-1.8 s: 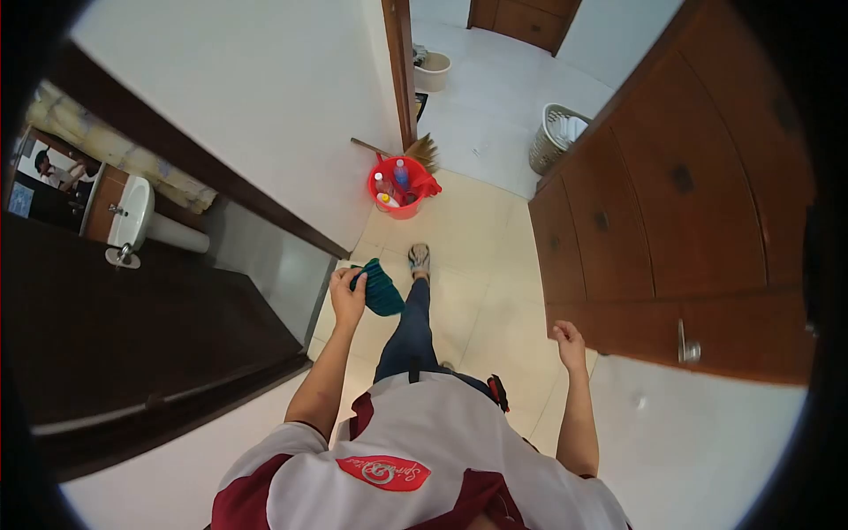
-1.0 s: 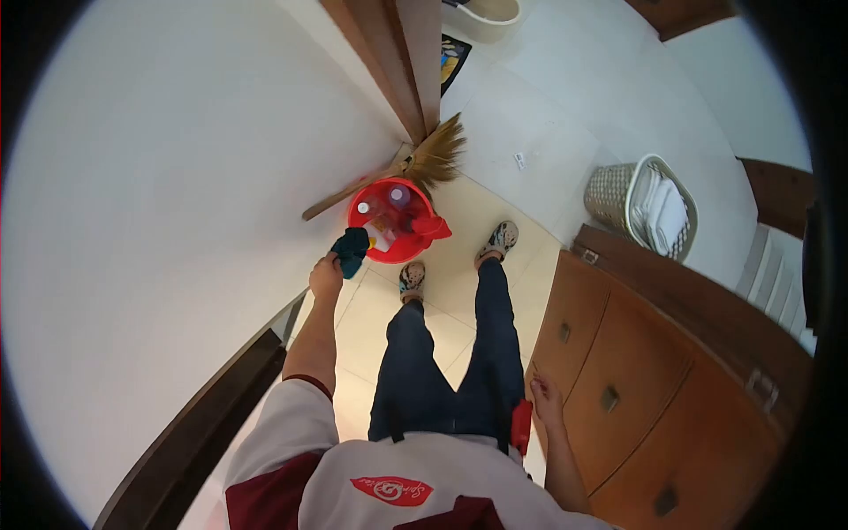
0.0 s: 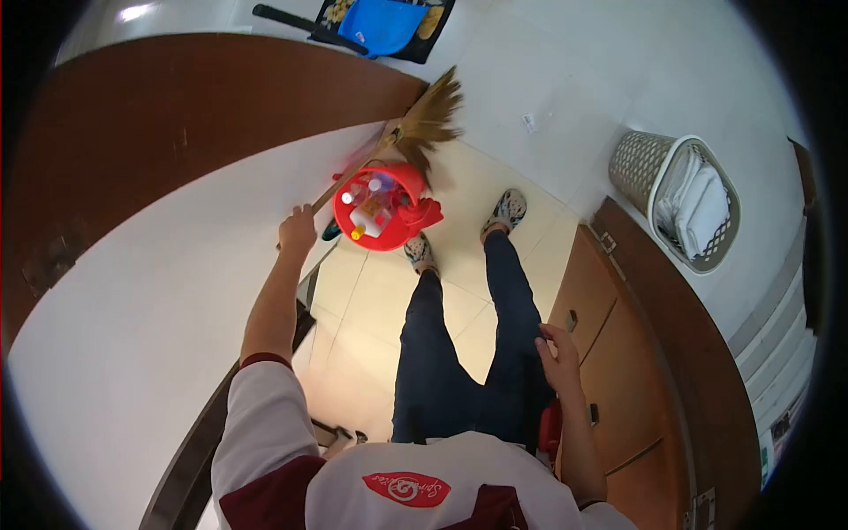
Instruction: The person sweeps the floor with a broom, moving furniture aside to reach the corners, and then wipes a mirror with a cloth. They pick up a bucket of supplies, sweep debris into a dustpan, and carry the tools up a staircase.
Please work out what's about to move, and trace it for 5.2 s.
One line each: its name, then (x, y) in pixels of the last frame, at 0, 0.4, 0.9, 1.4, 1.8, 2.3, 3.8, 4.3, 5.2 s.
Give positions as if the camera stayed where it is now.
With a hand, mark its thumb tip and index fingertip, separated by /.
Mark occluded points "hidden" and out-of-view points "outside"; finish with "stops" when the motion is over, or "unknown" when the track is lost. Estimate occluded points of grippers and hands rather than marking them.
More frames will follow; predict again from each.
dark teal cloth: (331, 231) (331, 231) (331, 231) (349, 237) (326, 225) (342, 214) stops
straw broom with wooden handle: (382, 146) (425, 194) (471, 226) (494, 215) (476, 219) (484, 216) (550, 28) (540, 19) (672, 11)
blue dustpan with long black handle: (375, 29) (375, 29) (375, 29) (375, 29) (375, 29) (375, 29) outside outside outside
left hand: (305, 222)/(304, 211) (418, 351)/(413, 328) (347, 250)/(342, 243) (350, 245)/(347, 241) (334, 236)/(324, 225) (346, 242)/(331, 224) (296, 8)/(284, 7) (324, 8)/(317, 5) unknown
right hand: (540, 342)/(544, 327) (414, 307)/(432, 289) (449, 332)/(460, 319) (467, 322)/(477, 306) (460, 321)/(470, 307) (507, 262)/(509, 249) (605, 69)/(603, 67) (633, 82)/(631, 76) (751, 80)/(747, 75)

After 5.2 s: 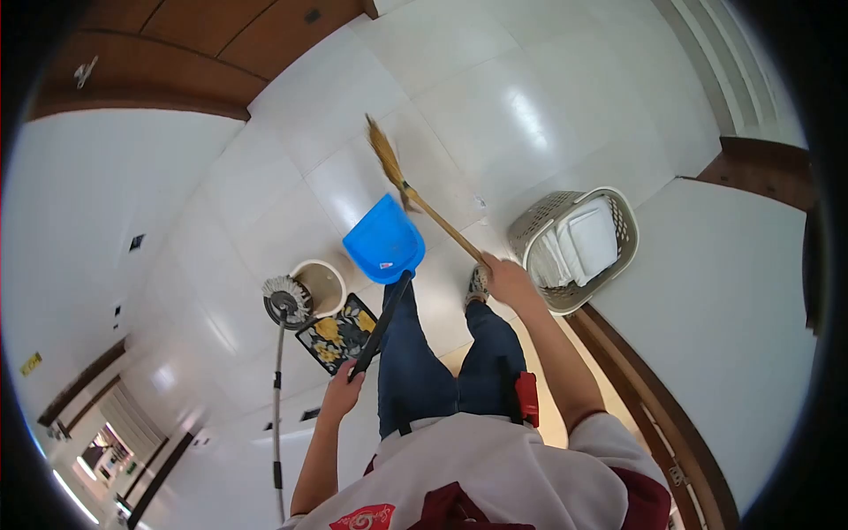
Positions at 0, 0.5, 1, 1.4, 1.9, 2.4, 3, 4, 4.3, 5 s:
straw broom with wooden handle: (417, 200) (466, 215) (471, 334) (459, 277) (417, 138) (450, 213) (402, 104) (464, 324) (497, 399) (476, 331)
blue dustpan with long black handle: (388, 249) (356, 182) (427, 146) (438, 113) (428, 101) (424, 101) (416, 80) (436, 111) (464, 184) (478, 209)
left hand: (360, 373)/(354, 362) (275, 279)/(273, 251) (338, 127)/(348, 124) (404, 69)/(405, 70) (415, 76)/(412, 78) (389, 59)/(391, 61) (393, 39)/(394, 39) (387, 48)/(396, 49) (427, 128)/(438, 126) (452, 173)/(460, 168)
right hand: (490, 273)/(486, 256) (475, 293)/(477, 286) (428, 431)/(431, 427) (436, 301)/(436, 304) (359, 194)/(369, 200) (381, 270)/(390, 273) (305, 158)/(318, 163) (365, 363)/(372, 364) (454, 407)/(453, 406) (401, 407)/(409, 400)

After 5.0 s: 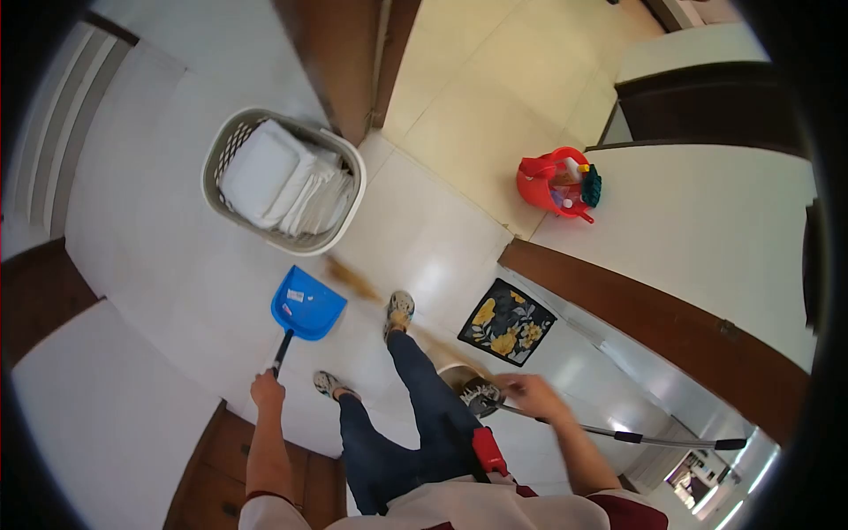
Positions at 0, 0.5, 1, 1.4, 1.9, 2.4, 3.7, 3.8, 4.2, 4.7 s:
straw broom with wooden handle: (398, 318) (420, 198) (309, 353) (405, 352) (224, 393) (295, 421) (171, 449) (159, 448) (129, 422) (125, 452)
blue dustpan with long black handle: (305, 309) (292, 317) (272, 345) (229, 388) (195, 406) (190, 405) (177, 403) (170, 397) (138, 362) (123, 358)
left hand: (276, 385)/(270, 377) (270, 381)/(268, 376) (263, 390)/(261, 384) (225, 442)/(222, 434) (198, 435)/(198, 432) (197, 434)/(197, 431) (212, 461)/(213, 458) (208, 455)/(209, 453) (175, 422)/(176, 424) (156, 415)/(156, 418)
right hand: (505, 394)/(500, 377) (463, 249)/(464, 241) (400, 417)/(397, 400) (445, 415)/(451, 402) (253, 420)/(256, 410) (346, 497)/(352, 489) (216, 491)/(213, 480) (207, 496)/(205, 484) (188, 492)/(179, 474) outside

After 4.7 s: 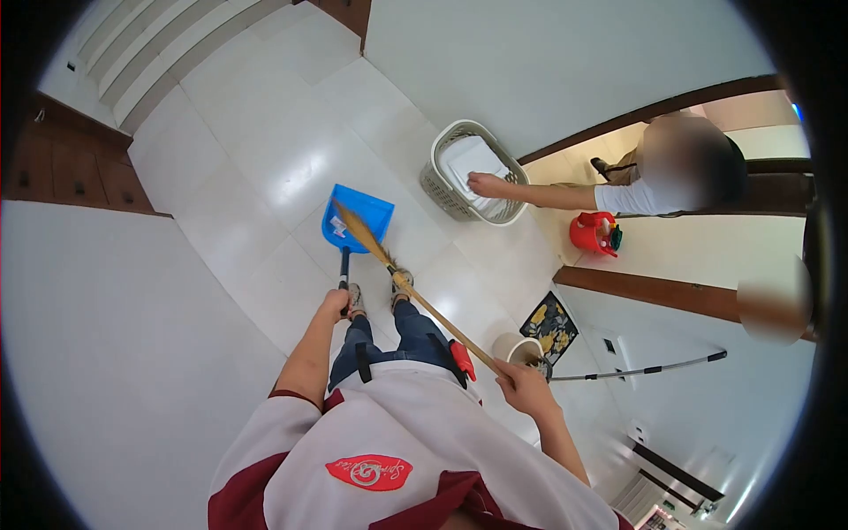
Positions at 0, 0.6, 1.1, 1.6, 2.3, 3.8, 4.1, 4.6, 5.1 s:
straw broom with wooden handle: (401, 281) (389, 277) (356, 176) (336, 84) (264, 18) hidden hidden hidden hidden
blue dustpan with long black handle: (354, 227) (355, 226) (297, 206) (201, 126) (142, 57) hidden hidden hidden hidden
left hand: (352, 295)/(351, 299) (347, 293)/(346, 298) (296, 267)/(295, 269) (207, 181)/(207, 183) (144, 76)/(144, 77) unknown
right hand: (502, 380)/(499, 363) (488, 395)/(489, 376) (460, 289)/(461, 270) (399, 118)/(402, 114) (284, 17)/(291, 18) unknown

